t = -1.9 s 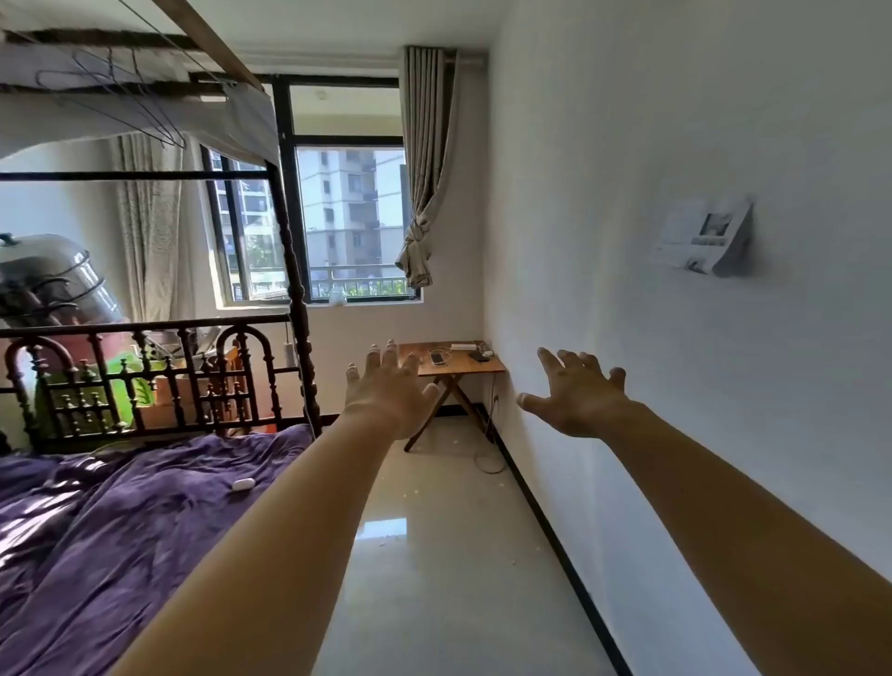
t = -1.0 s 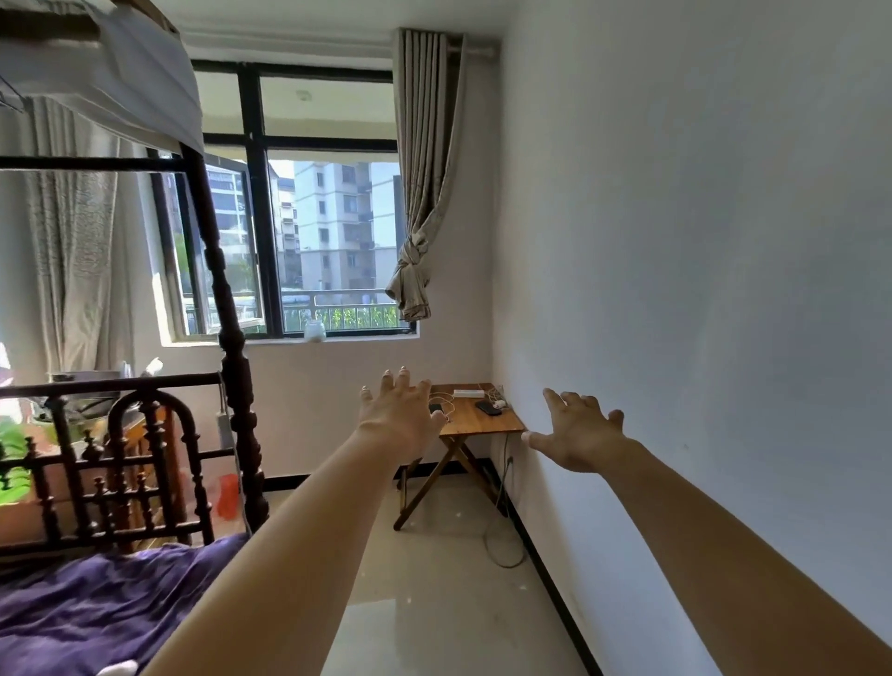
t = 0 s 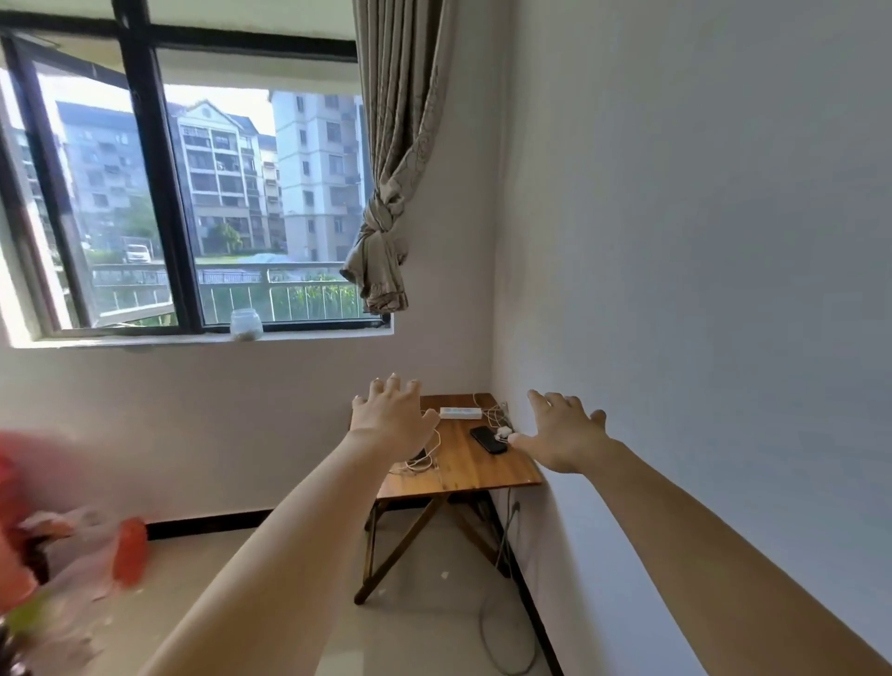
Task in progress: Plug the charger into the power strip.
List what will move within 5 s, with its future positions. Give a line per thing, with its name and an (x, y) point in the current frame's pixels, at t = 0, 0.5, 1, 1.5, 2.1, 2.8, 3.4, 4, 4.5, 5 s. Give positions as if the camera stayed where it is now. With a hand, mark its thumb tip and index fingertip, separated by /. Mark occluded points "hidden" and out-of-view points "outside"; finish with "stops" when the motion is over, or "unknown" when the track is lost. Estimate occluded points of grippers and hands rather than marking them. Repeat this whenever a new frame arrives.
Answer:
small white charger plug: (503, 433) (503, 433) (503, 433) (503, 431) (503, 427) (474, 398) (473, 404) stops
thin white charging cable: hidden (491, 412) (491, 412) (491, 412) (492, 411) (482, 395) stops
left hand: (433, 407)/(417, 376) (434, 343)/(427, 329) (454, 345)/(449, 337) (456, 376)/(451, 371) (462, 435)/(461, 426) (453, 419)/(456, 405) stops
right hand: (511, 431)/(532, 384) (482, 365)/(494, 344) (490, 364)/(496, 350) (486, 387)/(490, 381) (501, 431)/(497, 423) (469, 396)/(472, 394) (474, 398)/(475, 401) (467, 397)/(472, 401) stops

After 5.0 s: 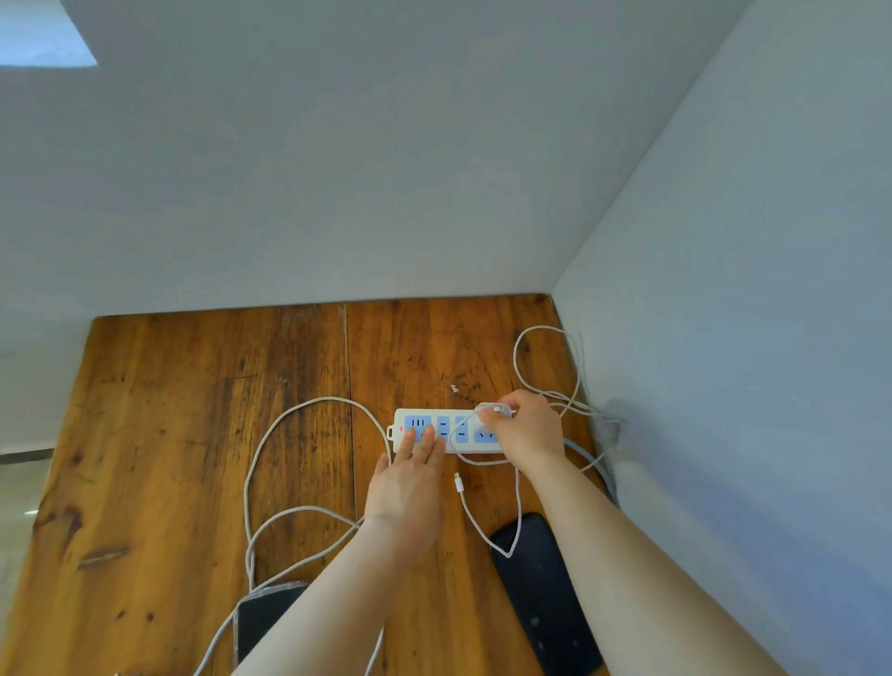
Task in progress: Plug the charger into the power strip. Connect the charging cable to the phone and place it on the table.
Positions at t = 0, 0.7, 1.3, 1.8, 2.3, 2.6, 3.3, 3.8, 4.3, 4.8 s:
black phone: (544, 595) (544, 595) (544, 595) (549, 595) (548, 574) (550, 600) outside outside outside outside
thin white charging cable: (557, 397) (540, 435) (538, 465) (607, 498) (646, 541) (653, 548) outside outside outside outside
left hand: (427, 488)/(440, 423) (430, 526)/(423, 464) (417, 577)/(428, 511) (571, 659)/(501, 590) (589, 626)/(510, 590) (573, 644)/(543, 625) outside outside outside outside
right hand: (481, 407)/(498, 407) (491, 491)/(497, 495) (504, 536)/(501, 546) (647, 669)/(643, 675) outside outside outside outside outside outside

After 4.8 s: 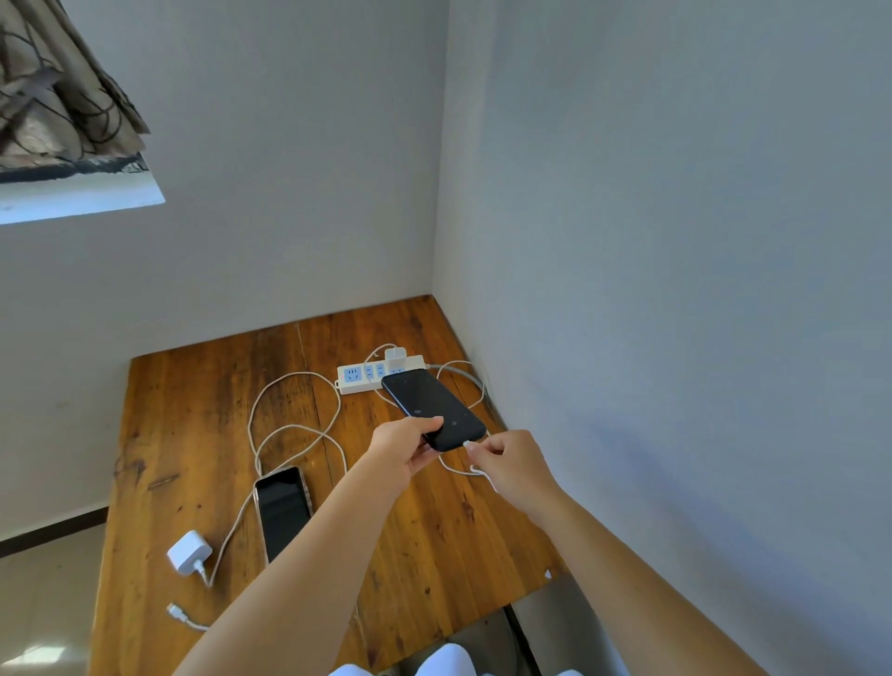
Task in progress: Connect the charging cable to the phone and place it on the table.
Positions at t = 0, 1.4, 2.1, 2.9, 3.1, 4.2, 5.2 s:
black phone: (433, 408) (444, 393) (446, 393) (448, 398) (448, 398) (433, 469) (434, 469)
thin white charging cable: (474, 404) (481, 476) (482, 477) (482, 484) (482, 484) (482, 453) (477, 434)
left hand: (444, 422)/(428, 422) (435, 405)/(438, 406) (437, 405)/(438, 407) (435, 413)/(440, 410) (435, 414)/(438, 412) (426, 486)/(416, 486) (156, 606)/(150, 590)
right hand: (466, 440)/(471, 469) (469, 437)/(477, 468) (471, 436)/(474, 465) (471, 447)/(474, 474) (472, 447)/(473, 474) (491, 527)/(493, 535) (211, 567)/(224, 557)

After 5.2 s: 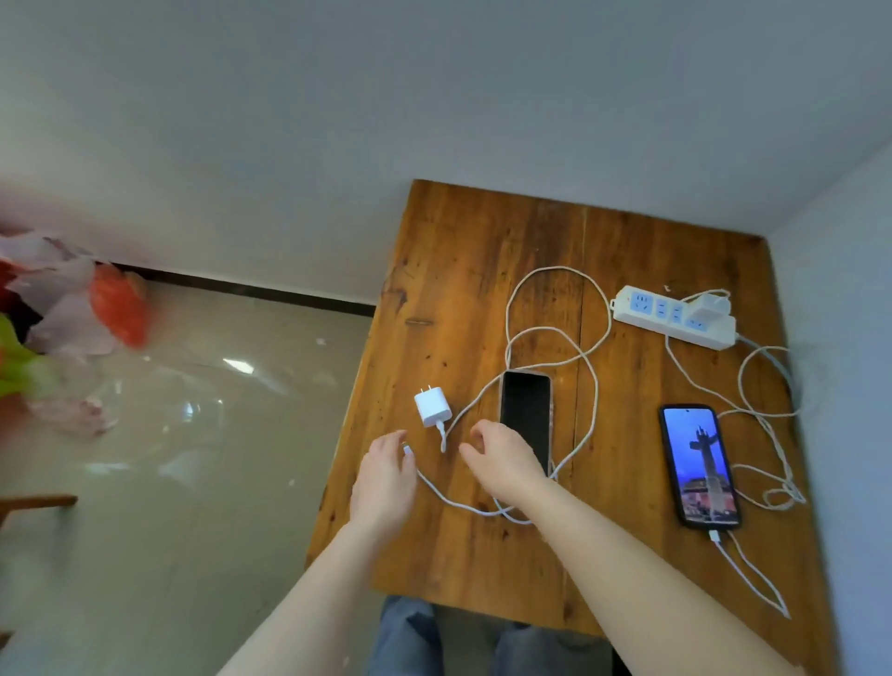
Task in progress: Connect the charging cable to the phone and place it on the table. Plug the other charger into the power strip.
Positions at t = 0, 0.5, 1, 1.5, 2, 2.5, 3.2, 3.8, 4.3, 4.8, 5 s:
large white charger plug: (432, 406) (432, 406) (493, 358) (683, 260) (666, 281) (666, 279) (655, 285) (638, 294) (653, 289) stops
thick white charging cable: (569, 357) (567, 356) (581, 351) (556, 337) (547, 333) (543, 336) (552, 332) (547, 334) (580, 344) (596, 343) (598, 350)
left hand: (406, 446)/(398, 424) (401, 472)/(407, 419) (410, 457)/(408, 435) (624, 358)/(614, 307) (614, 352)/(635, 297) (613, 349)/(634, 299) (610, 351)/(634, 299) (612, 352)/(633, 299) (586, 375)/(587, 330) (422, 474)/(416, 432) (407, 491)/(406, 442)
right hand: (459, 440)/(466, 434) (455, 404)/(453, 416) (506, 376)/(491, 385) (704, 255)/(701, 279) (685, 271)/(702, 288) (681, 267)/(702, 275) (668, 277)/(680, 269) (655, 280)/(655, 275) (658, 311)/(657, 284) (489, 461)/(483, 450) (452, 486)/(448, 469)

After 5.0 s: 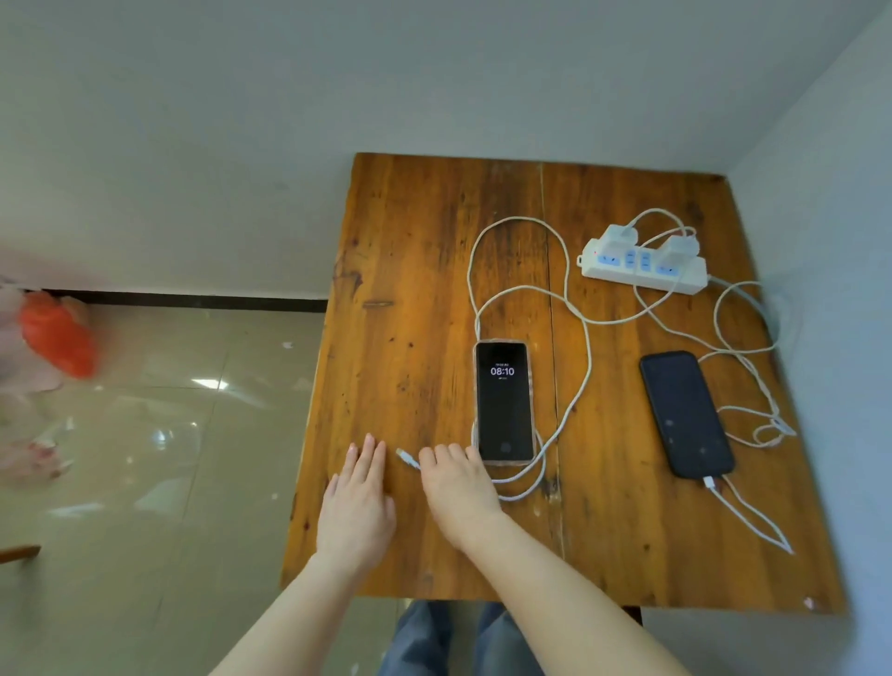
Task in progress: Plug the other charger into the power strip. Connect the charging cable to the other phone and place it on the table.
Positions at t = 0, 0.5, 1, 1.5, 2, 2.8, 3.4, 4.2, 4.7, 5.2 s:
phone in a pale case: (503, 401) (500, 397) (531, 383) (548, 411) (592, 372) (572, 358) (572, 339) (590, 351) (585, 357) (584, 356)
thick white charging cable: (569, 307) (573, 307) (601, 321) (641, 339) (740, 356) (707, 343) (700, 326) (702, 394) stops
left hand: (385, 484)/(377, 432) (522, 445)/(472, 396) (528, 429)/(508, 398) (567, 450)/(543, 436) (664, 437)/(594, 401) (638, 428)/(605, 415) (637, 409)/(605, 401) (596, 430)/(602, 413) (592, 435)/(592, 416) (592, 435)/(586, 412)
right hand: (432, 471)/(426, 454) (559, 457)/(557, 461) (609, 462)/(591, 488) (674, 472)/(661, 497) (745, 513)/(726, 554) (704, 464)/(682, 474) (687, 436)/(679, 477) (642, 489)/(632, 459) (641, 498)/(630, 467) (639, 500)/(626, 473)

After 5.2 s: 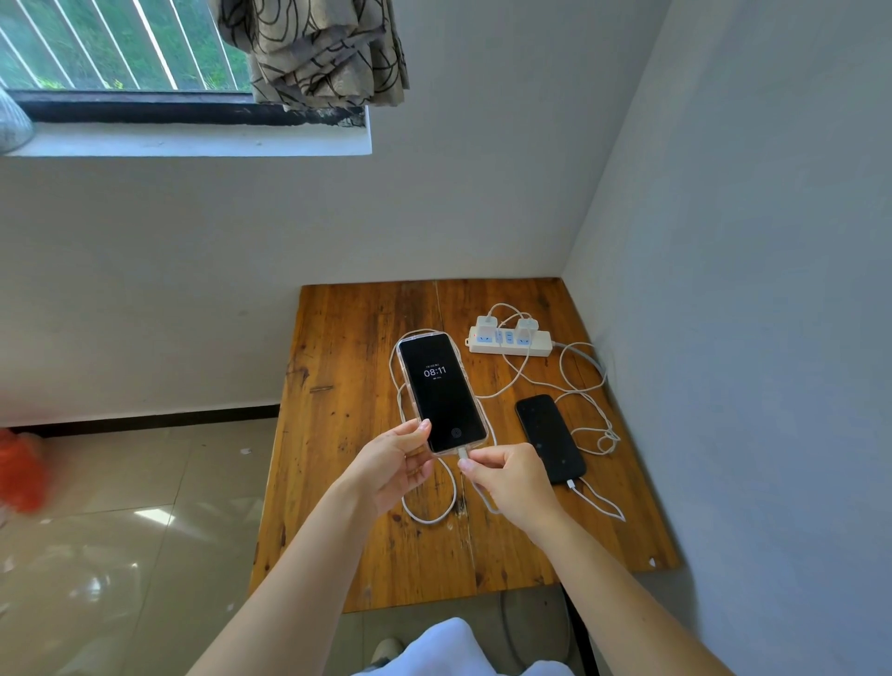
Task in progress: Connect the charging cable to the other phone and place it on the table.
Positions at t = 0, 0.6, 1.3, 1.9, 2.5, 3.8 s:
phone in a pale case: (442, 392) (442, 394) (442, 396) (436, 396) (422, 397) (411, 423)
left hand: (434, 426)/(439, 420) (434, 428)/(440, 423) (434, 433)/(442, 427) (429, 432)/(437, 426) (415, 431)/(422, 425) (399, 451)/(409, 453)
right hand: (462, 458)/(461, 449) (462, 460)/(461, 451) (460, 462)/(458, 453) (456, 460)/(451, 470) (464, 509)/(465, 506) (476, 507)/(474, 502)

